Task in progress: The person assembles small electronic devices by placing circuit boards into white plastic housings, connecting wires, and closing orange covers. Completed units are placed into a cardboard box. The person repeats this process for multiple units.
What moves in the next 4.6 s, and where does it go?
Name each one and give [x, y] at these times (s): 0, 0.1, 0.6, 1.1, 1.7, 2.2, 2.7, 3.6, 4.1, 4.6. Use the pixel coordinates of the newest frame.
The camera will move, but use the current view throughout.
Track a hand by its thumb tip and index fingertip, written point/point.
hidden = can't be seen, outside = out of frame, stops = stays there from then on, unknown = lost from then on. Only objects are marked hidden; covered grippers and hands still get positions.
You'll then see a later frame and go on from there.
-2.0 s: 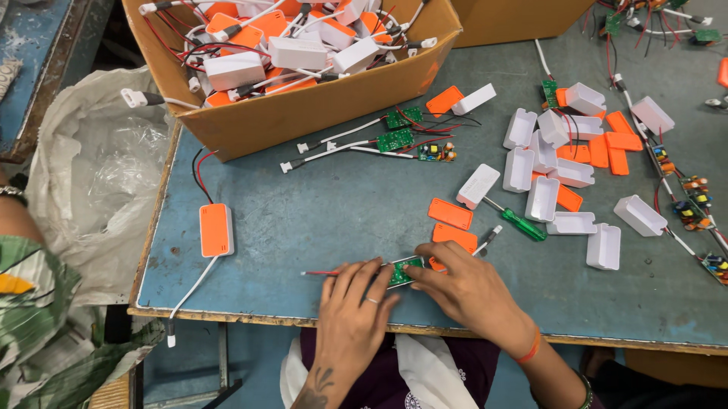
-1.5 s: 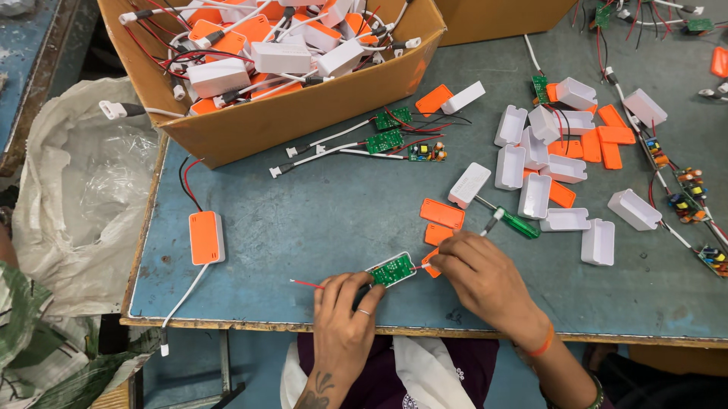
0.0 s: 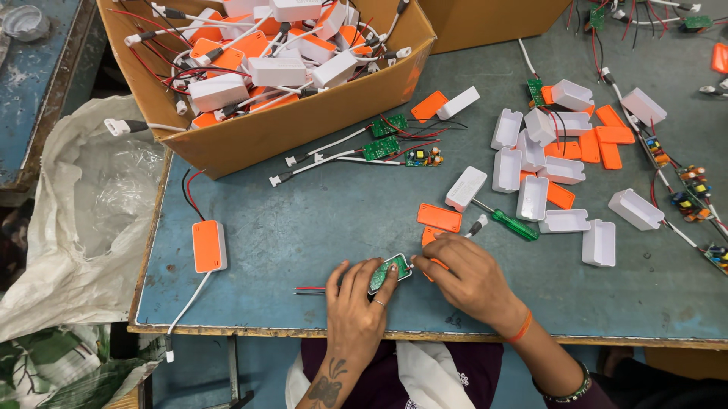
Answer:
orange plastic cover: [433, 236] [433, 236] [433, 236] [433, 236] [433, 236] [433, 236] [433, 236] [433, 236] [433, 236] [461, 247]
left hand: [381, 291]/[394, 266] [381, 291]/[394, 267] [379, 298]/[396, 276] [389, 294]/[413, 273] [388, 297]/[401, 267] [358, 302]/[360, 277] [347, 313]/[361, 287] [349, 317]/[361, 289] [337, 310]/[354, 282] [378, 302]/[380, 273]
right hand: [426, 268]/[419, 258] [424, 262]/[417, 253] [419, 273]/[418, 261] [422, 274]/[425, 267] [433, 277]/[426, 264] [387, 305]/[379, 269] [389, 300]/[383, 283] [388, 298]/[378, 282] [388, 297]/[379, 281] [437, 272]/[425, 255]

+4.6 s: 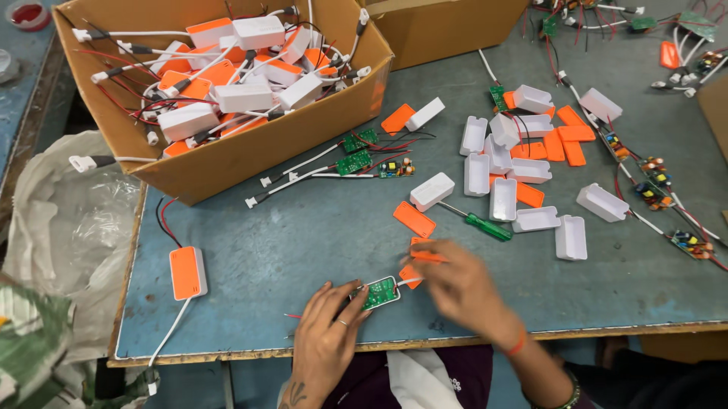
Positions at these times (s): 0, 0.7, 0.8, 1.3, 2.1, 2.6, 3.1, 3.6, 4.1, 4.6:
white plastic housing with wired green circuit board: [378, 294] [375, 291] [373, 294] [374, 296] [374, 293] [371, 294] [369, 296] [387, 309] stops
orange plastic cover: [428, 252] [384, 262] [348, 295] [318, 309] [323, 314] [316, 314] [310, 322] [320, 366] [361, 350] [366, 342]
left hand: [364, 311]/[363, 283] [367, 311]/[348, 266] [366, 311]/[346, 265] [366, 312]/[346, 267] [362, 310]/[345, 268] [363, 308]/[345, 268] [363, 316]/[343, 269] [375, 328]/[377, 296] [379, 330]/[382, 299] [385, 337]/[387, 298]
right hand: [420, 278]/[406, 262] [427, 273]/[421, 246] [405, 299]/[397, 273] [387, 309]/[379, 285] [388, 311]/[375, 284] [384, 307]/[373, 286] [381, 310]/[372, 290] [400, 332]/[393, 317] [403, 336]/[399, 319] [403, 336]/[402, 310]

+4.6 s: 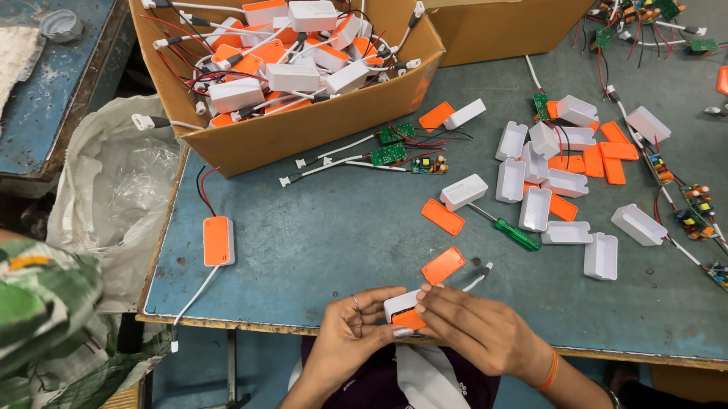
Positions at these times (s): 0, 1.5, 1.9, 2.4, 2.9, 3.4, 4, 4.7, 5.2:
white plastic housing with wired green circuit board: [407, 303] [401, 298] [399, 305] [403, 302] [406, 302] [411, 282] [424, 295] stops
orange plastic cover: [412, 318] [405, 311] [403, 318] [407, 316] [411, 318] [421, 291] [435, 309] [431, 314] [428, 311]
left hand: [401, 329]/[406, 291] [393, 314]/[395, 286] [391, 319]/[395, 290] [387, 321]/[390, 291] [388, 317]/[389, 287] [421, 311]/[401, 287] [422, 310]/[424, 282] [422, 309]/[424, 286] [419, 305]/[421, 279]
right hand: [421, 329]/[423, 303] [411, 326]/[417, 296] [408, 329]/[413, 304] [423, 318]/[420, 277] [429, 313]/[427, 277] [428, 297]/[436, 262] [434, 304]/[441, 277] [437, 312]/[430, 277] [434, 301]/[426, 274]

